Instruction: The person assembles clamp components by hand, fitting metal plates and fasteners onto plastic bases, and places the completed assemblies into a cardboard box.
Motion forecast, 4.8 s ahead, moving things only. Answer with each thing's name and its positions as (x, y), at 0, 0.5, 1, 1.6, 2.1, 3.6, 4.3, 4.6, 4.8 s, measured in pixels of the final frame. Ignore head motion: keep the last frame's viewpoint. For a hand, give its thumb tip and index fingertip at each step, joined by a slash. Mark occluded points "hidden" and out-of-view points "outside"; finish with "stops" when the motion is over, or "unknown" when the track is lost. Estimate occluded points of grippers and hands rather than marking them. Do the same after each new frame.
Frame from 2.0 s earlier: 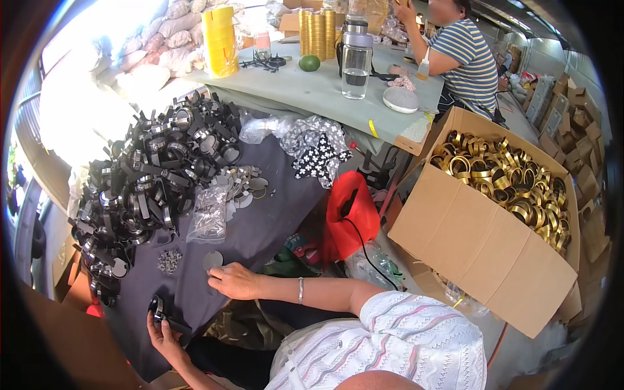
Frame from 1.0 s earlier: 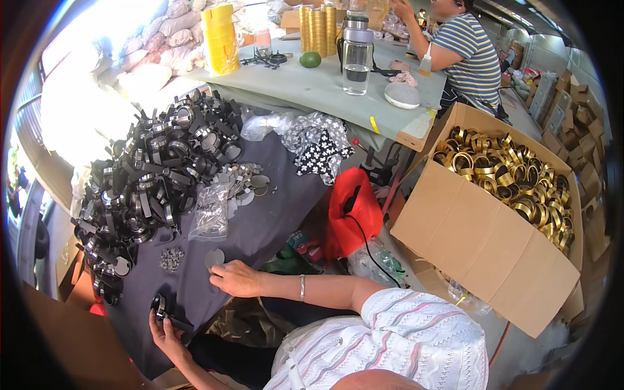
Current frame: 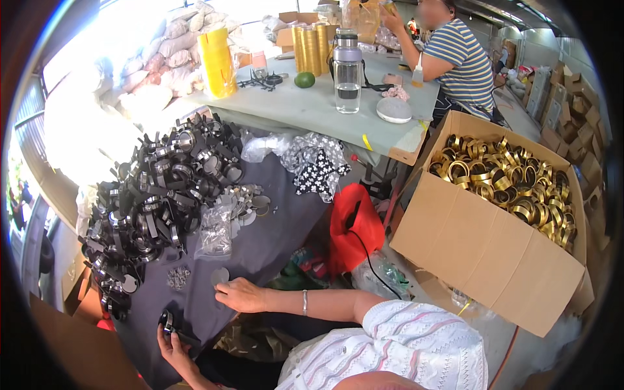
round metal plate: (219, 277) (219, 276) (219, 277) (220, 278) (219, 277) (223, 277) (209, 274) (154, 308) (164, 323)
right hand: (225, 300)/(224, 296) (224, 301)/(224, 297) (224, 302)/(224, 296) (224, 302)/(224, 297) (224, 302)/(223, 296) (231, 295)/(226, 292) (217, 285)/(209, 283) (164, 305)/(161, 304) (168, 316)/(165, 316)

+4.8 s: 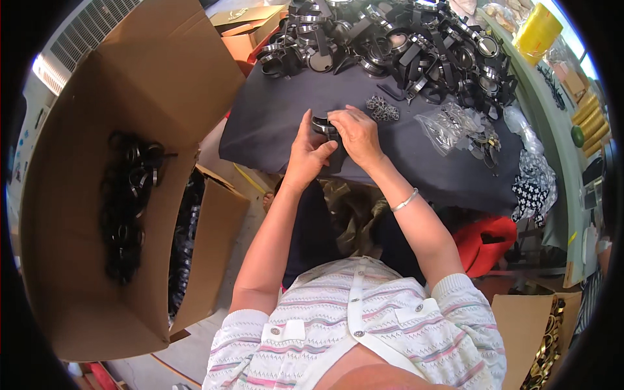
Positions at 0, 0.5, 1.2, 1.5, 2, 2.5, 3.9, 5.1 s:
round metal plate: (326, 120) (332, 114) (328, 116) (327, 118) (314, 116) (322, 116) hidden (330, 121)
left hand: (334, 143)/(310, 113) (336, 139)/(319, 113) (330, 134)/(331, 122) (329, 130)/(329, 122) (308, 132)/(311, 126) (312, 129)/(314, 123) (316, 131)/(318, 125) (329, 135)/(331, 127)
right hand: (336, 120)/(336, 117) (339, 124)/(336, 119) (335, 131)/(335, 127) (335, 131)/(334, 127) (315, 136)/(314, 131) (319, 137)/(323, 135) (328, 131)/(320, 125) (373, 115)/(382, 107)

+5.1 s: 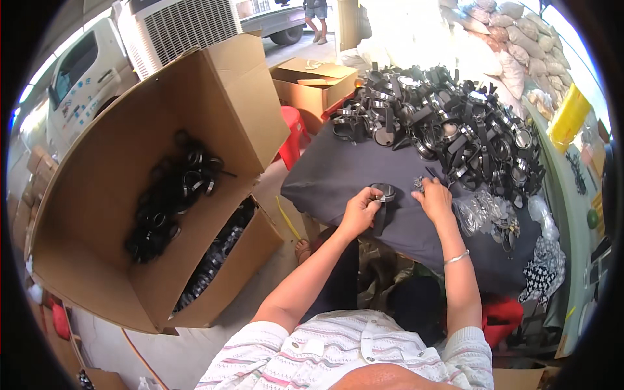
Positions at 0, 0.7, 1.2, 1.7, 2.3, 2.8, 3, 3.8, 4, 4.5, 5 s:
black plastic ring base with handle: (382, 195) (394, 199) (378, 190) (380, 191) (379, 193) (373, 194) (378, 194) (389, 195) stops
round metal plate: (382, 190) (395, 194) (378, 185) (381, 187) (380, 189) (374, 190) (382, 190) (389, 190) stops
left hand: (378, 201)/(381, 195) (386, 198)/(388, 191) (372, 196)/(376, 189) (374, 198)/(378, 192) (374, 199)/(377, 194) (363, 198)/(366, 193) (369, 197)/(374, 192) (382, 199)/(384, 193) stops
right hand: (418, 193)/(426, 187) (433, 185)/(432, 184) (419, 180)/(419, 176) (417, 187)/(417, 185) (416, 198)/(414, 195) (407, 205)/(407, 204) (410, 207)/(414, 205) (422, 201)/(422, 197) stops

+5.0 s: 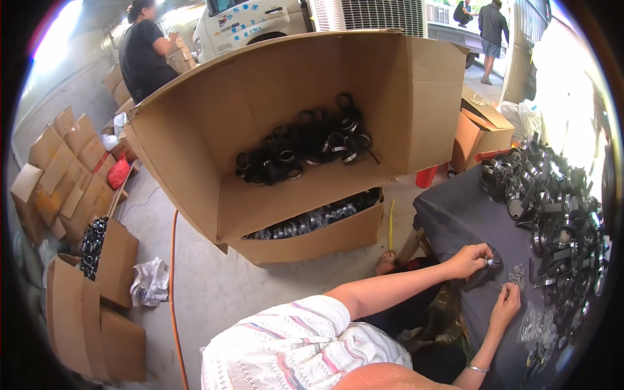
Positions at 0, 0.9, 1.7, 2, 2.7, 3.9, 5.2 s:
right hand: (506, 287)/(507, 286) (506, 289)/(506, 288) (489, 265)/(493, 265) (490, 263)/(493, 263) (515, 305)/(516, 306) (521, 312)/(526, 303) (492, 264)/(494, 265)

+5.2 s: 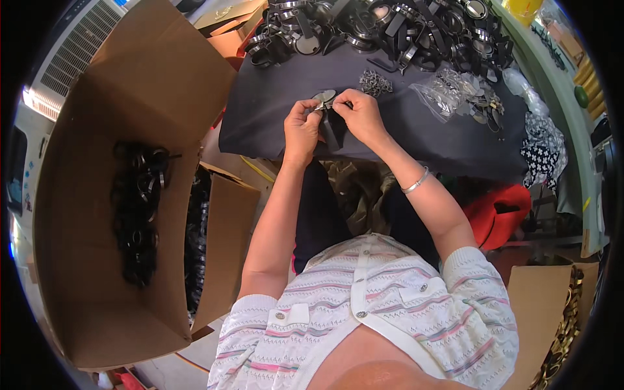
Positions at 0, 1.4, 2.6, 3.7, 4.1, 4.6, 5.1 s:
black plastic ring base with handle: (325, 102) (327, 107) (330, 106) (326, 109) (325, 102) (296, 5) hidden
left hand: (319, 110)/(320, 104) (321, 113)/(322, 107) (315, 111)/(314, 111) (323, 118)/(311, 114) (316, 115)/(305, 110) (305, 5)/(301, 5) (317, 33)/(306, 25)
right hand: (336, 105)/(339, 104) (330, 110)/(336, 106) (357, 107)/(350, 99) (323, 108)/(319, 103) (345, 109)/(348, 104) (389, 121)/(396, 118) (390, 119)/(393, 113)

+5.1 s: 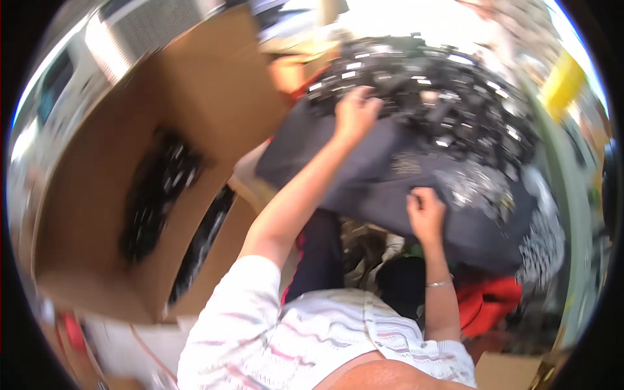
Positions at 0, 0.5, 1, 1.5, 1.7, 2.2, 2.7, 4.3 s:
black plastic ring base with handle: hidden hidden (199, 165) (196, 169) (242, 167) (353, 181) (373, 165) (376, 173)
left hand: (378, 102)/(371, 91) (197, 181)/(193, 175) (200, 177)/(191, 169) (196, 180)/(195, 186) (235, 176)/(234, 183) (346, 192)/(342, 184) (367, 174)/(367, 156) (372, 182)/(372, 162)
right hand: (414, 198)/(419, 194) (428, 192)/(430, 191) (421, 197)/(424, 192) (419, 196)/(424, 196) (409, 193)/(410, 187) (363, 212)/(370, 210) (369, 188)/(379, 197) (372, 197)/(377, 201)

